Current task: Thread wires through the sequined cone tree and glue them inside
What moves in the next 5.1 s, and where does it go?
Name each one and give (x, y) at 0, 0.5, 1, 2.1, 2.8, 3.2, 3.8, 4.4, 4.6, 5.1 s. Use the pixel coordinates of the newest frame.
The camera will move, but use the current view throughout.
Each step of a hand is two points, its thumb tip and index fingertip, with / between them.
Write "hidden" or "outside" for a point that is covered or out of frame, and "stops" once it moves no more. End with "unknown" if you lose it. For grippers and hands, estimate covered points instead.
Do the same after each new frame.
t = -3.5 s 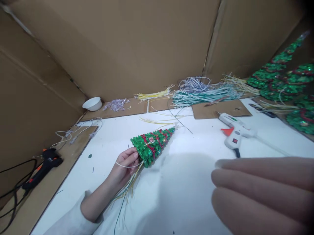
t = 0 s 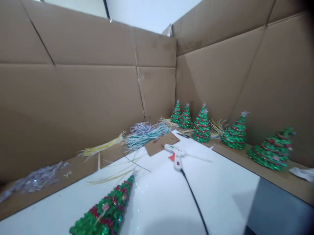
green sequined cone tree with wires: hidden (103, 219) (106, 218) (97, 229) (97, 232) (98, 227) (98, 229) (97, 227) stops

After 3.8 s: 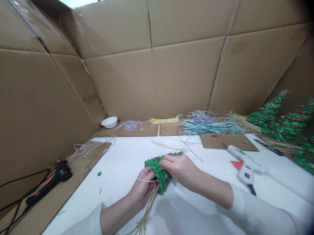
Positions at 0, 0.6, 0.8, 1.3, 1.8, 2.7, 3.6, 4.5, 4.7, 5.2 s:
green sequined cone tree with wires: (160, 171) (160, 170) (160, 169) (159, 168) (158, 166) (157, 166) stops
left hand: (162, 169)/(161, 173) (161, 169)/(159, 174) (161, 169)/(161, 175) (161, 170)/(160, 175) (160, 171)/(159, 173) (160, 172)/(156, 177) (158, 170)/(158, 173) (163, 177)/(161, 167) (162, 179)/(161, 171) (158, 172)/(159, 170)
right hand: (166, 166)/(165, 171) (166, 166)/(165, 172) (166, 167)/(163, 171) (165, 170)/(162, 172) (157, 189)/(159, 171) (161, 179)/(160, 170) (164, 176)/(162, 168) stops

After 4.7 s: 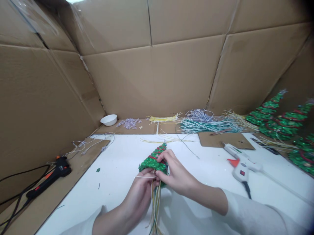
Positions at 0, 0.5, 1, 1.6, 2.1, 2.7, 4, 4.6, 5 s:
green sequined cone tree with wires: (154, 161) (153, 161) (154, 161) (154, 161) (154, 161) (154, 161) (158, 159) (161, 160) (165, 161)
left hand: (159, 175)/(159, 168) (155, 168)/(156, 166) (155, 169)/(156, 168) (155, 168)/(157, 167) (153, 170)/(157, 168) (157, 185)/(158, 181) (153, 169)/(157, 160) (156, 162)/(160, 156) (158, 161)/(161, 157)
right hand: (160, 171)/(159, 164) (160, 173)/(158, 165) (160, 173)/(159, 164) (160, 174)/(158, 165) (160, 172)/(158, 163) (160, 172)/(159, 164) (159, 170)/(159, 162) (158, 189)/(155, 179) (159, 187)/(159, 172)

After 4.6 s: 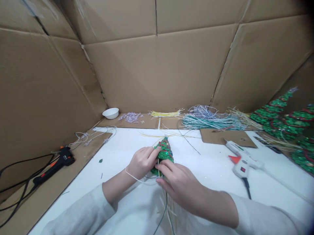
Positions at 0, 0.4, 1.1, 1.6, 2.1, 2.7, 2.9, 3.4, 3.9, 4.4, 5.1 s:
green sequined cone tree with wires: (163, 154) (167, 155) (166, 156) (167, 155) (167, 152) (165, 140) (165, 139) (162, 137) stops
white hot glue gun: (241, 157) (241, 157) (241, 157) (241, 157) (241, 157) (241, 157) (244, 156) (253, 152) (221, 137) (186, 136) (182, 135)
left hand: (158, 156)/(162, 150) (159, 155)/(162, 151) (161, 161)/(161, 157) (160, 161)/(163, 153) (160, 153)/(163, 148) (156, 130)/(156, 132) (156, 129)/(156, 131) (152, 127)/(153, 129) stops
right hand: (159, 180)/(156, 171) (160, 179)/(160, 165) (161, 181)/(161, 167) (161, 180)/(161, 164) (171, 176)/(168, 164) (233, 155)/(249, 170) (236, 157)/(252, 173) (250, 159)/(258, 167) (213, 150)/(207, 156) (184, 147)/(181, 155) (179, 146)/(174, 151)

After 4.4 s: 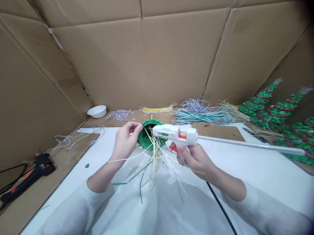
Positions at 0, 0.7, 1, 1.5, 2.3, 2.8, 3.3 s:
right hand: (177, 146)/(174, 154) (171, 145)/(167, 150) (171, 144)/(165, 146) (171, 144)/(165, 148) (172, 144)/(166, 148) (172, 145)/(166, 147) (174, 145)/(170, 151)

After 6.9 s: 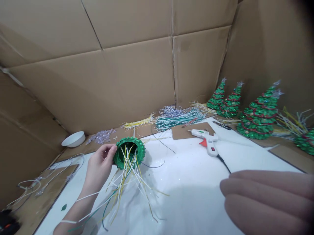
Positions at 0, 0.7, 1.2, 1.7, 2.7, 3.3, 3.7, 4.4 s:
pink pen-like tool: (185, 125) (185, 125) (185, 125) (185, 125) (189, 125) (210, 112) (247, 128) (167, 149)

